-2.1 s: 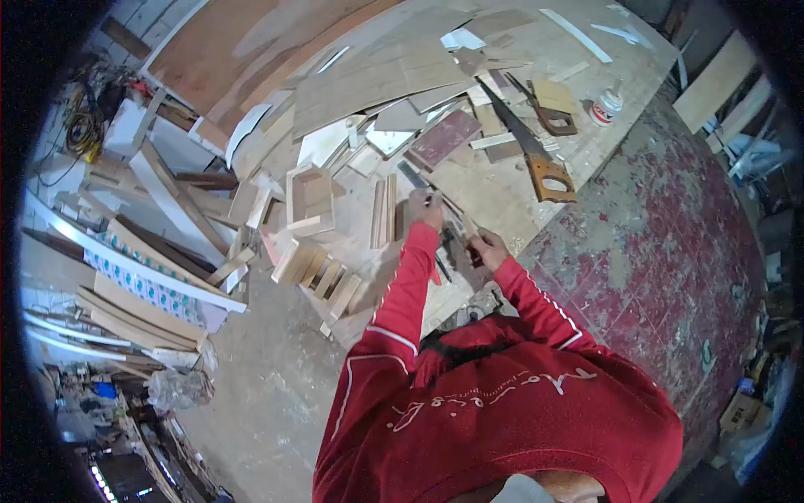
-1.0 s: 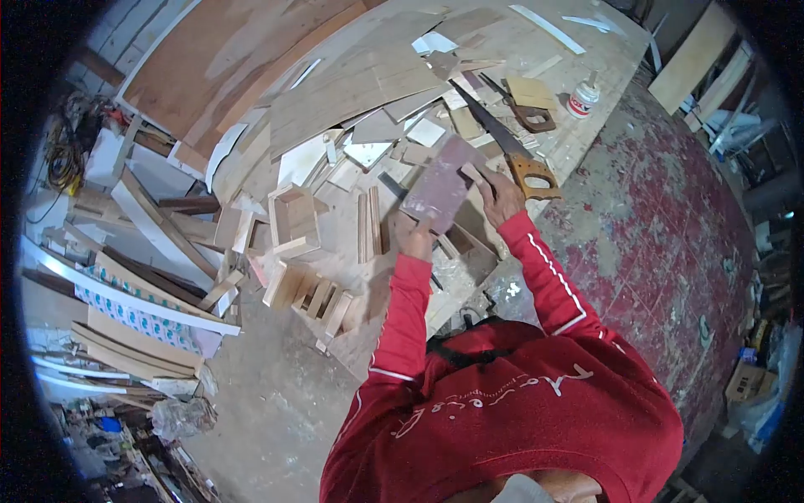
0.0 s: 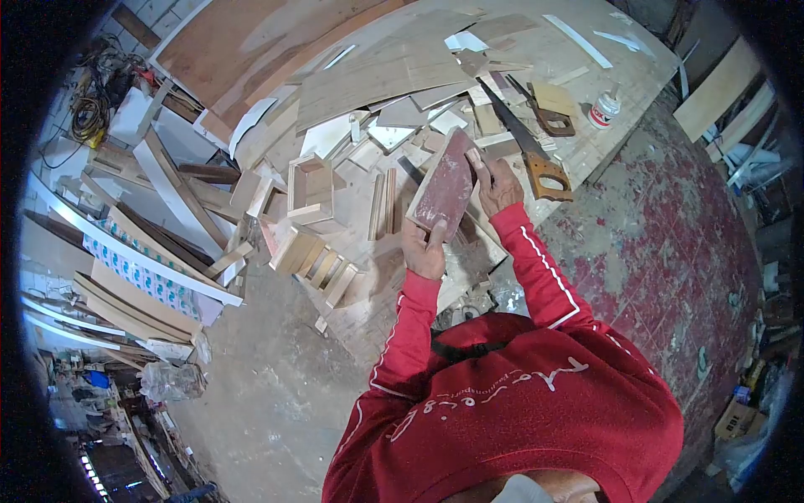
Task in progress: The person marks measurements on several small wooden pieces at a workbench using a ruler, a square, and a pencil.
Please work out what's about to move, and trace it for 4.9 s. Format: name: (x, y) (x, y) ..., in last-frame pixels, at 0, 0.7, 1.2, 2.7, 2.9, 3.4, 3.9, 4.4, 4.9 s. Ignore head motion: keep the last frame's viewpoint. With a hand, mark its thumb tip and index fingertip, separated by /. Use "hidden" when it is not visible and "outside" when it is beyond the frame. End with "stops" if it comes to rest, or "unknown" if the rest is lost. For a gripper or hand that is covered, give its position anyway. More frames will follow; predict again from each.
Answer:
maroon sandpaper block: (445, 185) (436, 182) (450, 180) (452, 181) (454, 180) (455, 197) (455, 206) (455, 190) (458, 190)
short wooden stick: (476, 161) (473, 162) (475, 157) (467, 172) (466, 162) (474, 162) (467, 169) (470, 177) (467, 176)
left hand: (442, 222)/(428, 198) (441, 217)/(424, 194) (456, 220)/(442, 203) (459, 224)/(444, 198) stops
right hand: (481, 165)/(479, 153) (477, 171)/(474, 152) (478, 165)/(479, 150) (468, 168)/(471, 159) (468, 168)/(472, 159) (485, 173)/(482, 157) (477, 185)/(478, 170) (473, 191)/(475, 182) (475, 187)/(474, 179)

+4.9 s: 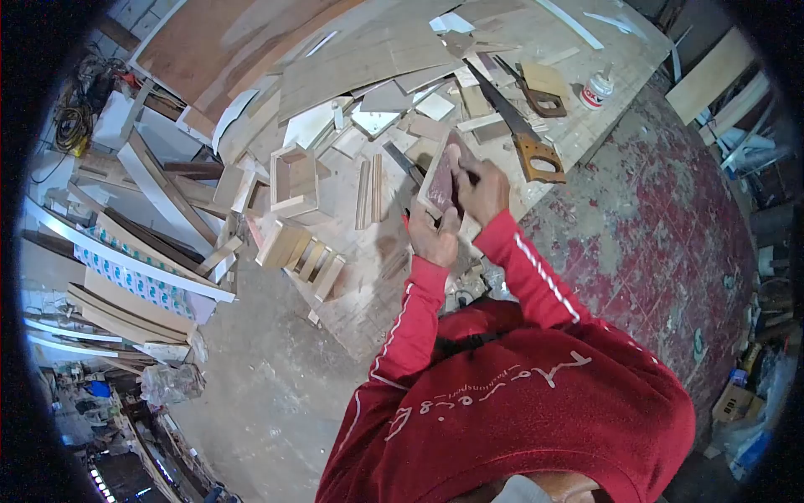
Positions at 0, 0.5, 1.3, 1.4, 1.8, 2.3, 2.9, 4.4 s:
maroon sandpaper block: (445, 176) (449, 182) (444, 176) (447, 181) (450, 161) (453, 163) (453, 163) (458, 156)
short wooden stick: (455, 160) (477, 148) (462, 160) (471, 149) (489, 173) (466, 171) (401, 174) (517, 208)
left hand: (449, 209)/(434, 184) (447, 212)/(434, 190) (450, 210)/(437, 187) (450, 210)/(437, 190) (450, 181)/(438, 172) (435, 211)/(426, 223) (394, 265)/(387, 256) (479, 193)/(441, 158)
right hand: (463, 171)/(463, 162) (482, 155)/(485, 146) (467, 174)/(471, 169) (480, 160)/(482, 154) (493, 181)/(495, 175) (473, 176)/(475, 170) (409, 179)/(420, 172) (507, 209)/(507, 209)

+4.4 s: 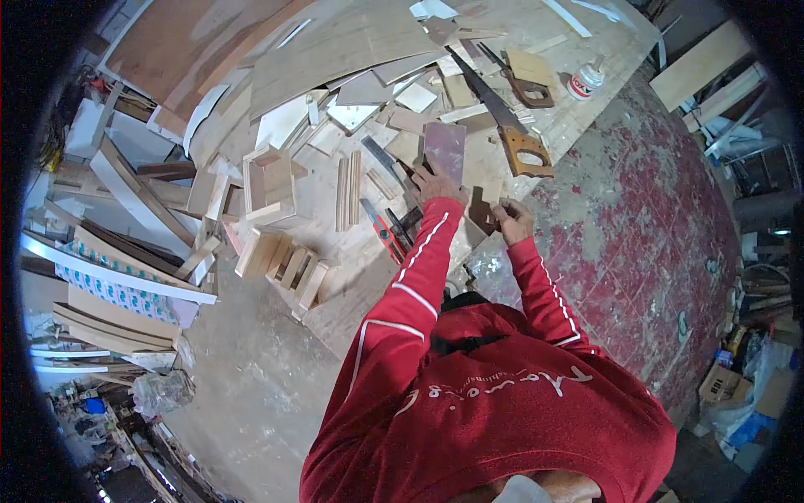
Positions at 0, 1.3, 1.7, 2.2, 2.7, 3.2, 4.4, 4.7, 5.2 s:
short wooden stick: (505, 206) (457, 160) (452, 150) (455, 164) (453, 150) (455, 164) (457, 151) (455, 155) (451, 160)
left hand: (464, 190)/(424, 155) (448, 205)/(439, 163) (447, 204)/(438, 163) (446, 204)/(439, 163) (444, 202)/(438, 163) (447, 207)/(439, 164) (456, 210)/(441, 164) unknown
right hand: (494, 207)/(494, 207) (462, 169)/(453, 156) (459, 159)/(453, 144) (458, 177)/(467, 165) (458, 158)/(456, 149) (463, 177)/(457, 167) (464, 164)/(469, 156) (461, 169)/(470, 156) (460, 168)/(463, 159)

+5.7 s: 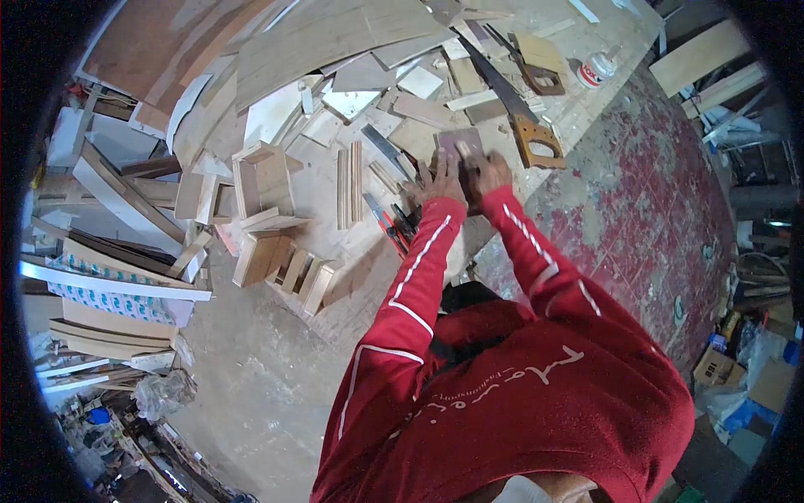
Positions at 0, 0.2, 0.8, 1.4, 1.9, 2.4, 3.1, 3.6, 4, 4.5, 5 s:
left hand: (456, 201)/(448, 155) (458, 198)/(448, 152) (464, 205)/(452, 157) (464, 205)/(449, 156) (456, 202)/(448, 156) (464, 206)/(449, 157) (459, 200)/(441, 169) (392, 245)/(379, 234) (407, 256)/(402, 247) (407, 251)/(395, 231) (433, 286)/(409, 250)
right hand: (470, 164)/(473, 162) (470, 149)/(471, 143) (472, 164)/(478, 157) (468, 156)/(472, 144) (470, 164)/(470, 160) (465, 152)/(475, 141) (469, 168)/(468, 154) (471, 171)/(479, 161) (440, 230)/(438, 226) (415, 248)/(408, 258) (421, 228)/(409, 224)

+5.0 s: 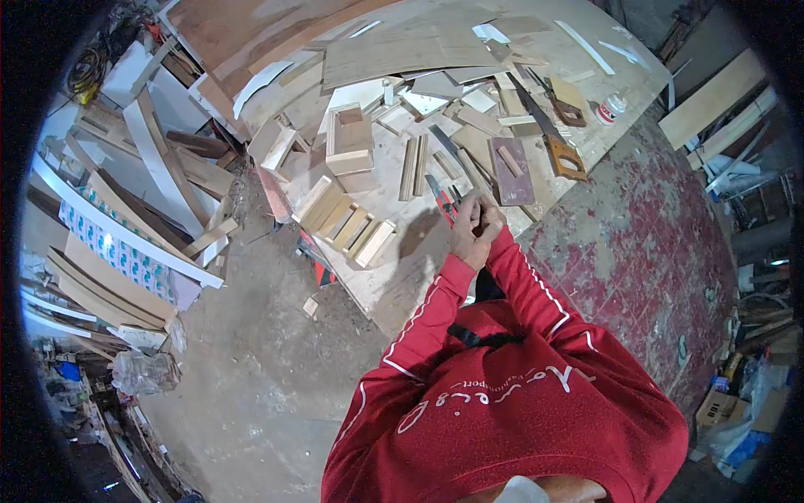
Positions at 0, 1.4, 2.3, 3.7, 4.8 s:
long plywood strip: (475, 171) (477, 165) (492, 175) (473, 190) (489, 198)
left hand: (498, 226)/(480, 195) (453, 208)/(441, 196) (463, 191)/(457, 185) (460, 182)/(455, 184) (469, 167)/(458, 179)
right hand: (478, 202)/(467, 199) (483, 192)/(487, 176) (503, 181)/(491, 178) (490, 205)/(488, 195) (507, 188)/(489, 206)

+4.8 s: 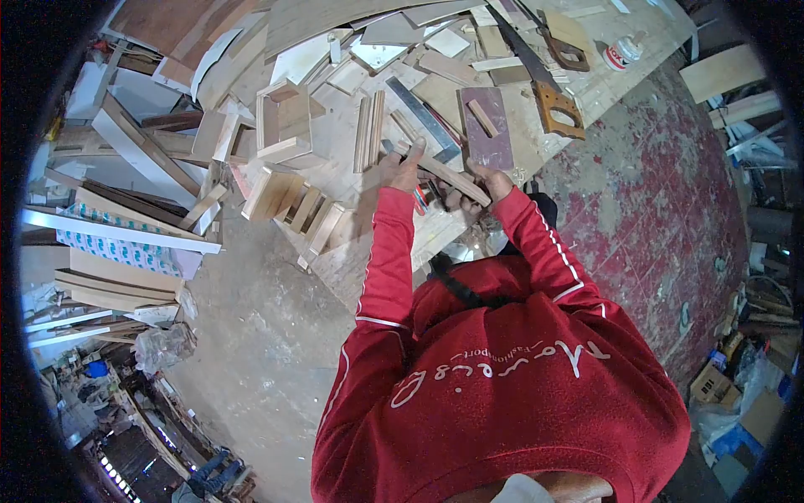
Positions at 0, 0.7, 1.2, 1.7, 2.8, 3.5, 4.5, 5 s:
long plywood strip: (445, 175) (441, 176) (459, 172) (455, 137) (430, 149) (425, 157) (396, 150) (351, 156)
long plywood strip: (362, 135) (362, 135) (363, 117) (357, 128) (392, 202) (399, 214) (382, 227) (357, 238)
left hand: (419, 138)/(413, 147) (422, 141)/(412, 159) (366, 135)/(351, 128) (374, 133)/(360, 129) (390, 168)/(395, 158) (393, 169)/(399, 163) (353, 184)/(357, 180) (312, 207)/(315, 200)
right hand: (470, 160)/(448, 181) (446, 191)/(445, 188) (464, 180)/(459, 182) (471, 158)/(471, 149) (468, 157)/(452, 141) (463, 158)/(447, 145) (452, 98)/(453, 98) (374, 139)/(374, 130)

